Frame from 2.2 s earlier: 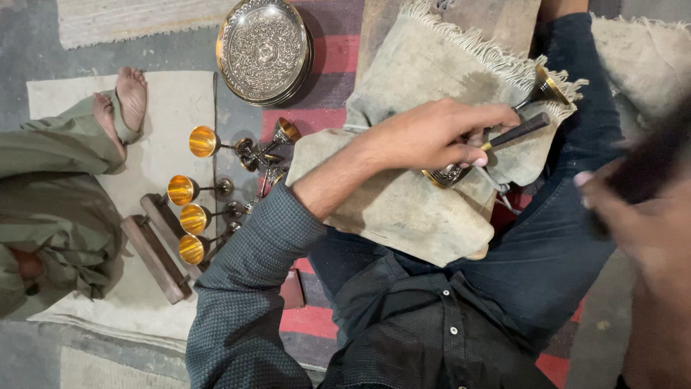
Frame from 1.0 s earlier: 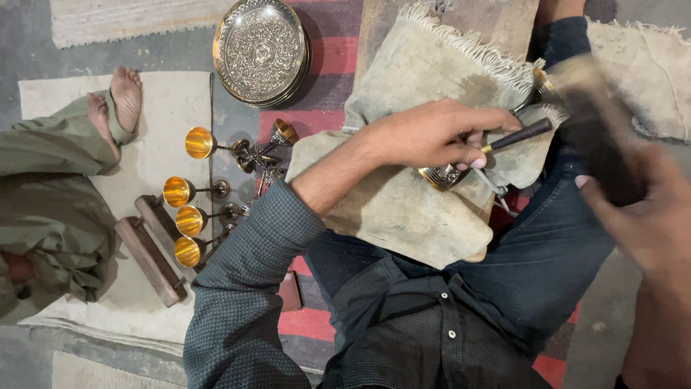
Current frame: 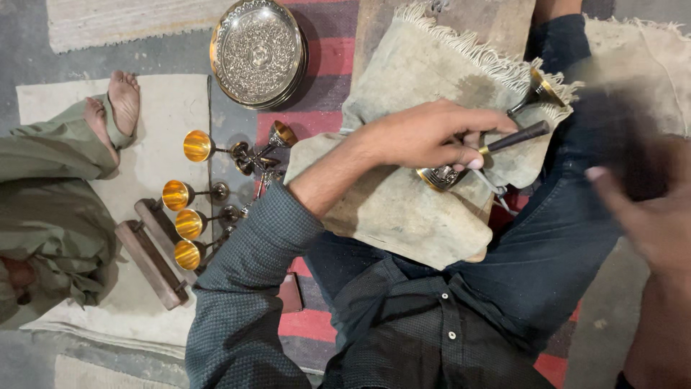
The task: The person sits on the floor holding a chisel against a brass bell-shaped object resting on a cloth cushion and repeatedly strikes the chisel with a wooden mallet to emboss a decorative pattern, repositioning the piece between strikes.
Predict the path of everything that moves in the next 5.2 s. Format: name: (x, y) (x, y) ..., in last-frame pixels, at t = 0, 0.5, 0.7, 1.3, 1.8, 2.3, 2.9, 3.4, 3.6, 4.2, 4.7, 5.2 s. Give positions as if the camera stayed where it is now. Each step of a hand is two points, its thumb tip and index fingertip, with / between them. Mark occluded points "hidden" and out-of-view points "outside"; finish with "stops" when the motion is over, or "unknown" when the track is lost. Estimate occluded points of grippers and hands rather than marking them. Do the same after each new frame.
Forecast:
wooden mallet stick: (628, 130) (592, 131) (646, 159) (675, 179) (646, 169) (651, 167) (612, 119) (605, 54) (586, 57) (611, 138) (665, 160) (608, 160)
dark-handled chisel: (505, 143) (506, 142) (505, 145) (502, 138) (502, 135) (505, 134) (486, 120) (431, 118) (491, 121) (510, 139) (511, 136) (491, 148)
left hand: (482, 165)/(520, 130) (485, 167)/(523, 132) (482, 167)/(521, 132) (482, 165)/(513, 119) (485, 161)/(516, 118) (486, 161)/(517, 121) (474, 144)/(493, 105) (428, 153)/(434, 113) (478, 157)/(491, 115) (492, 164)/(522, 124) (492, 160)/(521, 122) (471, 172)/(492, 133)
right hand: (592, 171)/(627, 163) (601, 186)/(617, 178) (595, 186)/(615, 190) (616, 186)/(633, 195) (594, 166)/(617, 162) (595, 167)/(614, 172) (594, 171)/(628, 153) (542, 102)/(587, 79) (550, 108)/(596, 91) (593, 186)/(629, 181) (591, 174)/(614, 172) (574, 220)/(629, 188)

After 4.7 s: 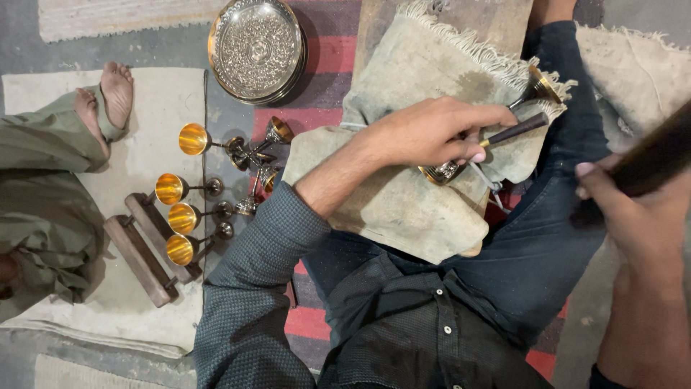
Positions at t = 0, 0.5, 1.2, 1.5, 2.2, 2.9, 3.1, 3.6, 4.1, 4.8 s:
wooden mallet stick: (651, 162) (597, 162) (636, 219) (561, 182) (613, 173) (646, 195) (637, 188) (640, 220) (617, 193) (583, 196)
dark-handled chisel: (506, 135) (487, 147) (489, 164) (485, 163) (496, 162) (499, 163) (500, 164) (503, 167) (505, 169) (510, 171)
left hand: (488, 158)/(516, 121) (467, 170)/(489, 132) (469, 181)/(498, 150) (473, 181)/(501, 150) (475, 179)/(513, 147) (474, 181)/(514, 150) (476, 180)/(515, 152) (475, 182)/(515, 156) (475, 184)/(518, 158) (479, 184)/(524, 163)
right hand: (581, 175)/(603, 173) (565, 219)/(617, 189) (573, 210)/(597, 217) (559, 209)/(594, 186) (577, 202)/(610, 184) (574, 198)/(608, 185) (575, 205)/(606, 196) (574, 206)/(617, 189) (573, 219)/(603, 219) (563, 225)/(591, 215)

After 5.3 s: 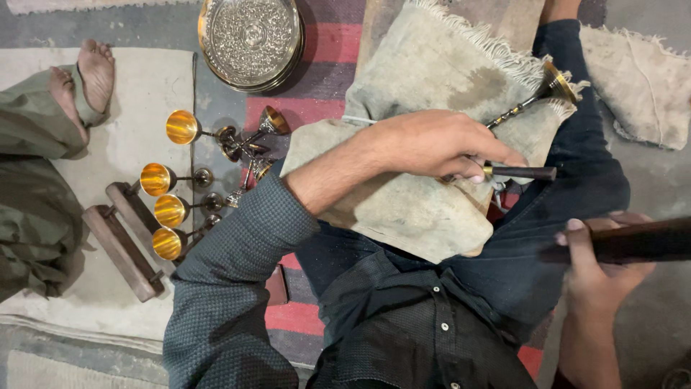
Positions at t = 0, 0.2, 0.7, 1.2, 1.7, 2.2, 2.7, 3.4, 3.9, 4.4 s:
wooden mallet stick: (635, 242) (637, 249) (604, 177) (658, 172) (661, 183) (584, 150) (672, 183) (665, 184) (637, 179) (610, 167)
dark-handled chisel: (512, 171) (512, 171) (483, 137) (487, 136) (488, 139) (487, 143) (496, 147) stops
left hand: (480, 182)/(525, 162) (478, 182)/(526, 166) (469, 162)/(494, 114) (471, 162)/(498, 116) (474, 164)/(502, 119) (473, 168)/(502, 125) (474, 170)/(508, 131) (472, 166)/(510, 137) stops
right hand: (568, 218)/(608, 215) (592, 232)/(629, 216) (569, 232)/(617, 188) (614, 173)/(622, 185) (622, 179)/(628, 188) (609, 192)/(621, 198) (625, 196)/(635, 192) (619, 209)/(654, 194) (619, 211)/(632, 218) (623, 217)/(644, 201)

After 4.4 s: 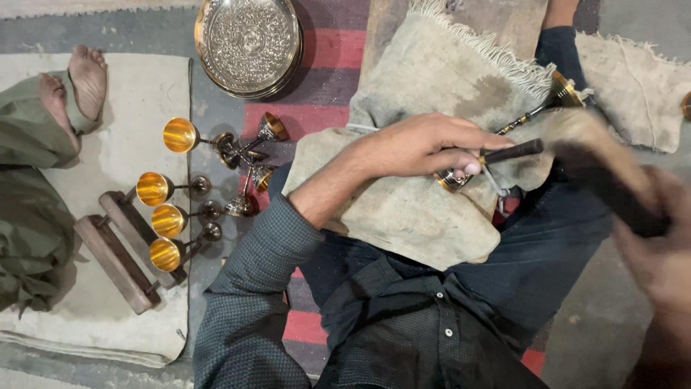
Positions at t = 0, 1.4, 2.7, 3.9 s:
wooden mallet stick: (607, 171) (636, 66) (643, 217) (569, 175)
dark-handled chisel: (503, 155) (446, 127) (505, 156) (505, 160)
long-stemmed engraved brass goblet: (502, 132) (496, 132) (490, 128) (488, 127)
left hand: (475, 170)/(513, 143) (446, 166)/(451, 116) (485, 178)/(513, 141) (480, 181)/(513, 147)
right hand: (620, 220)/(640, 204) (555, 99)/(616, 68) (593, 214)/(610, 215) (578, 213)/(602, 212)

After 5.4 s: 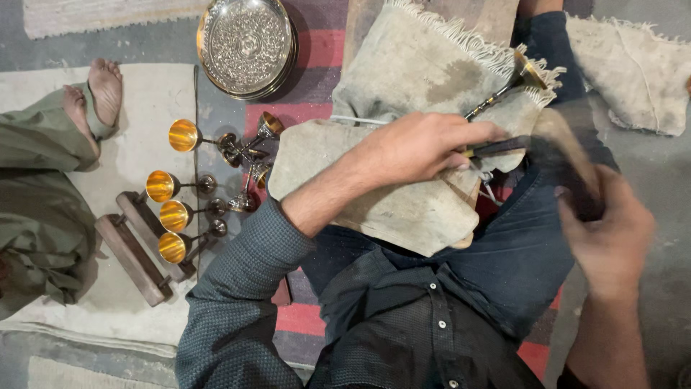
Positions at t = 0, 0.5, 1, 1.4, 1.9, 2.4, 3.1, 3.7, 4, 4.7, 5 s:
wooden mallet stick: (567, 162) (570, 170) (571, 213) (600, 203) (622, 221) (621, 198) (583, 195) (661, 220) (635, 212) (674, 222) (675, 212)
dark-handled chisel: (492, 148) (492, 147) (489, 159) (496, 167) (493, 166) (493, 163) (490, 163) (486, 159) (484, 160) (477, 158) (477, 154)
long-stemmed engraved brass goblet: (473, 113) (471, 113) (473, 117) (476, 118) (477, 119) (482, 120) (486, 122) stops
left hand: (470, 169)/(503, 133) (467, 167)/(502, 132) (468, 179)/(504, 151) (468, 186)/(509, 156) (467, 184)/(506, 155) (464, 175)/(505, 150) (462, 180)/(499, 150) (465, 178)/(502, 144) (460, 179)/(497, 145) (455, 178)/(491, 144) (457, 175)/(493, 139)
right hand: (569, 184)/(597, 182) (568, 203)/(597, 185) (529, 253)/(548, 237) (551, 233)/(599, 211) (561, 234)/(607, 214) (571, 228)/(619, 212) (580, 227)/(610, 220) (615, 242)/(629, 240) (627, 249)/(637, 256) (619, 221)/(627, 212) (620, 217)/(631, 208)

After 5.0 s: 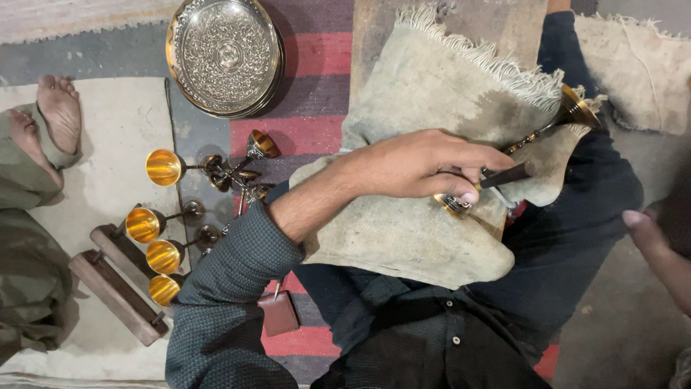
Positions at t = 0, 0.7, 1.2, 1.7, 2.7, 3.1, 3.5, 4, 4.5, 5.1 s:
wooden mallet stick: (678, 211) (619, 158) (676, 157) (591, 148) (606, 205) (577, 185) (561, 179) (558, 185) (620, 183) (627, 191)
dark-handled chisel: (499, 178) (492, 166) (486, 162) (472, 159) (511, 150) (508, 155) (503, 159) (503, 162) stops
long-stemmed engraved brass goblet: (511, 149) (508, 148) (511, 148) (499, 156) (482, 149) (473, 147) (470, 151) (469, 153) (475, 156) (479, 155)
left hand: (478, 202)/(516, 162) (467, 194)/(503, 153) (467, 189)/(502, 150) (459, 186)/(492, 146) (492, 176)/(520, 138) (485, 178)/(518, 148) (477, 180)/(512, 149) (478, 186)/(510, 151) (479, 188)/(515, 158) (477, 187)/(515, 157)
right hand: (625, 218)/(634, 206) (626, 190)/(646, 175) (630, 183)/(640, 166) (620, 183)/(632, 156) (555, 257)/(581, 243) (547, 233)/(582, 205) (545, 231)/(577, 204) (535, 233)/(569, 200) (540, 228)/(569, 210) (552, 230)/(578, 216)

